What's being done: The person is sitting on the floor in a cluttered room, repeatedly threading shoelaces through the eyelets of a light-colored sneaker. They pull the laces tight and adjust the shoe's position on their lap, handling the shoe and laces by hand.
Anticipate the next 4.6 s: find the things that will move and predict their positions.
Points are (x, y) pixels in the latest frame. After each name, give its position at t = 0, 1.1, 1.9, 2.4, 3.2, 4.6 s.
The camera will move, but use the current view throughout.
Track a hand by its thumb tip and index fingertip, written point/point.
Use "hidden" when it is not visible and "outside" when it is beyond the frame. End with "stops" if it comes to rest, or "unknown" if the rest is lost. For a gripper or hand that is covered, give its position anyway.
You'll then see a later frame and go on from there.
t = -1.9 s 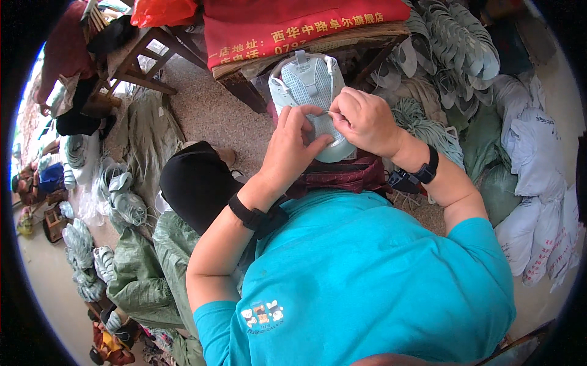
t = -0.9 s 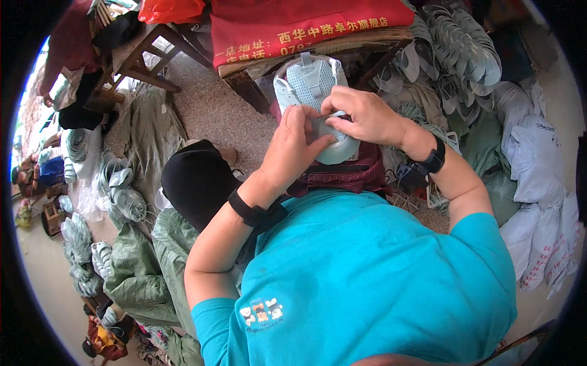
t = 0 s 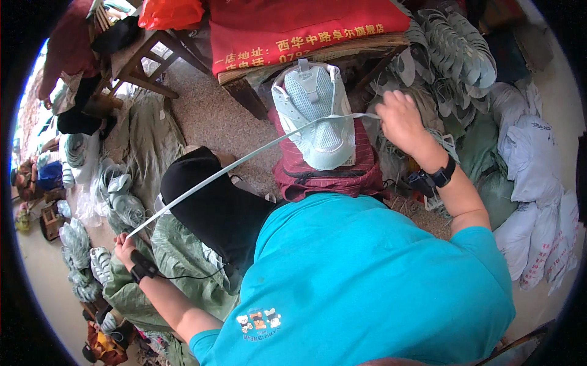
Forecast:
light blue flat shoelace: (298, 130) (332, 122) (324, 118) (323, 118) (330, 115) (338, 113)
left hand: (118, 237)/(119, 233) (303, 130)/(302, 137) (307, 127)/(299, 127) (302, 131)/(304, 113) (307, 111)/(302, 112) (316, 109)/(313, 104)
right hand: (383, 112)/(382, 110) (418, 113)/(414, 112) (345, 114)/(347, 107) (342, 116)/(340, 106) (349, 111)/(333, 100) (348, 107)/(344, 100)

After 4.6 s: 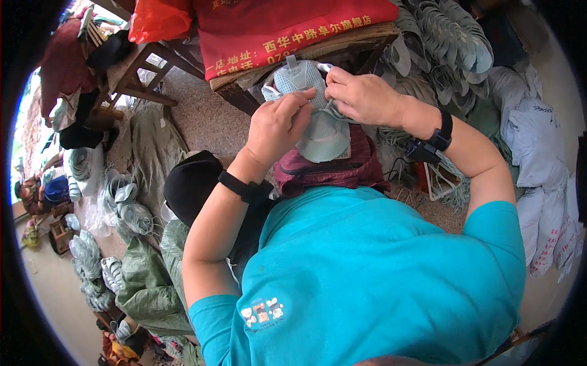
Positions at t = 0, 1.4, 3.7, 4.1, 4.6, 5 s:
light blue flat shoelace: (330, 110) (311, 108) (290, 97) (322, 81) (278, 57) (282, 60)
left hand: (307, 107)/(304, 102) (301, 88)/(305, 89) (285, 99)/(287, 93) (312, 114)/(337, 114) (265, 77)/(274, 109) (270, 78)/(280, 108)
right hand: (340, 103)/(335, 96) (312, 91)/(309, 86) (287, 85)/(275, 83) outside (325, 110)/(324, 101) (334, 122)/(333, 118)

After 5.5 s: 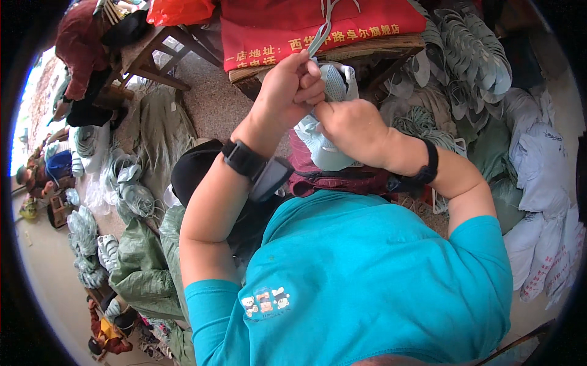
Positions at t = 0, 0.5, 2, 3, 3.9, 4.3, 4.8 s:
light blue flat shoelace: (316, 48) (323, 31) (270, 81) (330, 113) stops
left hand: (306, 52)/(314, 76) (303, 18)/(302, 51) (198, 78)/(213, 78) (291, 107)/(302, 112) (301, 122)/(303, 130) (308, 119)/(307, 131) (303, 120)/(304, 102)
right hand: (322, 128)/(327, 118) (327, 138)/(329, 128) (336, 64)/(312, 56) (354, 100)/(350, 104) (356, 102)/(364, 108) (359, 109)/(360, 106) (360, 106)/(348, 92)

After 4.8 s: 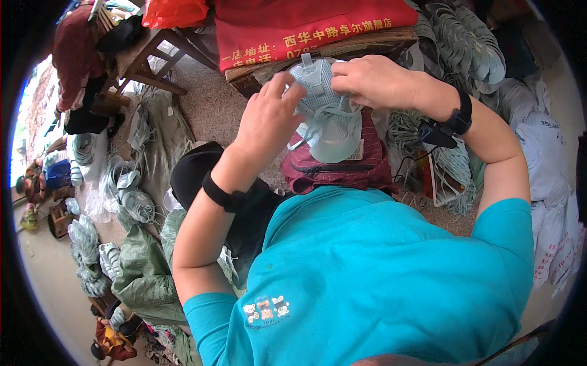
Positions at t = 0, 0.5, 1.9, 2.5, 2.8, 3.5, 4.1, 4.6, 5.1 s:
light blue flat shoelace: (326, 112) (326, 111) (313, 103) (317, 100) (319, 104) (319, 105) (318, 102) (318, 109) (323, 102)
left hand: (300, 116)/(300, 98) (308, 110)/(298, 110) (126, 107)/(130, 99) (298, 113)/(290, 100) (305, 106)/(296, 95) (305, 117)/(299, 108) (308, 114)/(301, 112) (310, 123)/(299, 115) (294, 108)/(298, 108)
right hand: (355, 100)/(343, 87) (340, 96)/(346, 90) unknown

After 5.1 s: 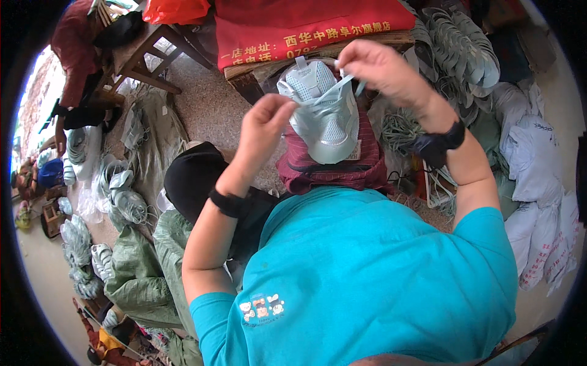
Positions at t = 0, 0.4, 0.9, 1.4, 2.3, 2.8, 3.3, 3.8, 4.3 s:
left hand: (294, 106)/(297, 107) (223, 117)/(223, 113) (161, 114)/(161, 105) (177, 111)/(173, 100) (296, 112)/(297, 118) (297, 111)/(292, 110) (298, 105)/(290, 103) (317, 87)/(309, 93) (294, 76)/(299, 79)
right hand: (343, 70)/(336, 68) (373, 71)/(368, 66) (424, 19)/(414, 14) (402, 63)/(396, 50) (348, 85)/(355, 84) (352, 92)/(357, 92) (355, 89)/(346, 77) (349, 77)/(358, 77) (350, 77)/(341, 68)

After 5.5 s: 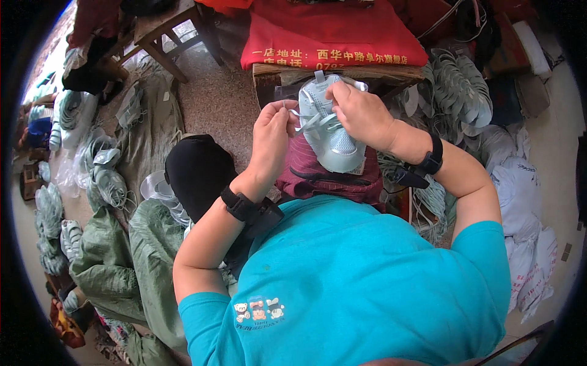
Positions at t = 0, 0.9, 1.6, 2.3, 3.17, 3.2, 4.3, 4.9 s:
light blue mesh sneaker: (331, 124) (337, 137) (338, 126) (336, 125) (336, 125) (335, 125) stops
light blue flat shoelace: (317, 120) hidden (340, 108) (343, 107) (332, 102) (331, 102) (329, 105) (327, 108)
left hand: (284, 107)/(294, 105) (323, 111)/(319, 103) (326, 111)/(326, 104) (318, 146)/(321, 140) (267, 82)/(264, 77) (252, 79)/(248, 76) (168, 103)/(165, 121) (123, 115)/(131, 105)
right hand: (337, 107)/(335, 94) (258, 67)/(246, 54) (352, 115)/(358, 107) (455, 66)/(459, 70) (356, 103)/(354, 90) (355, 103)/(353, 89) (358, 105)/(359, 101) (385, 96)/(381, 91)

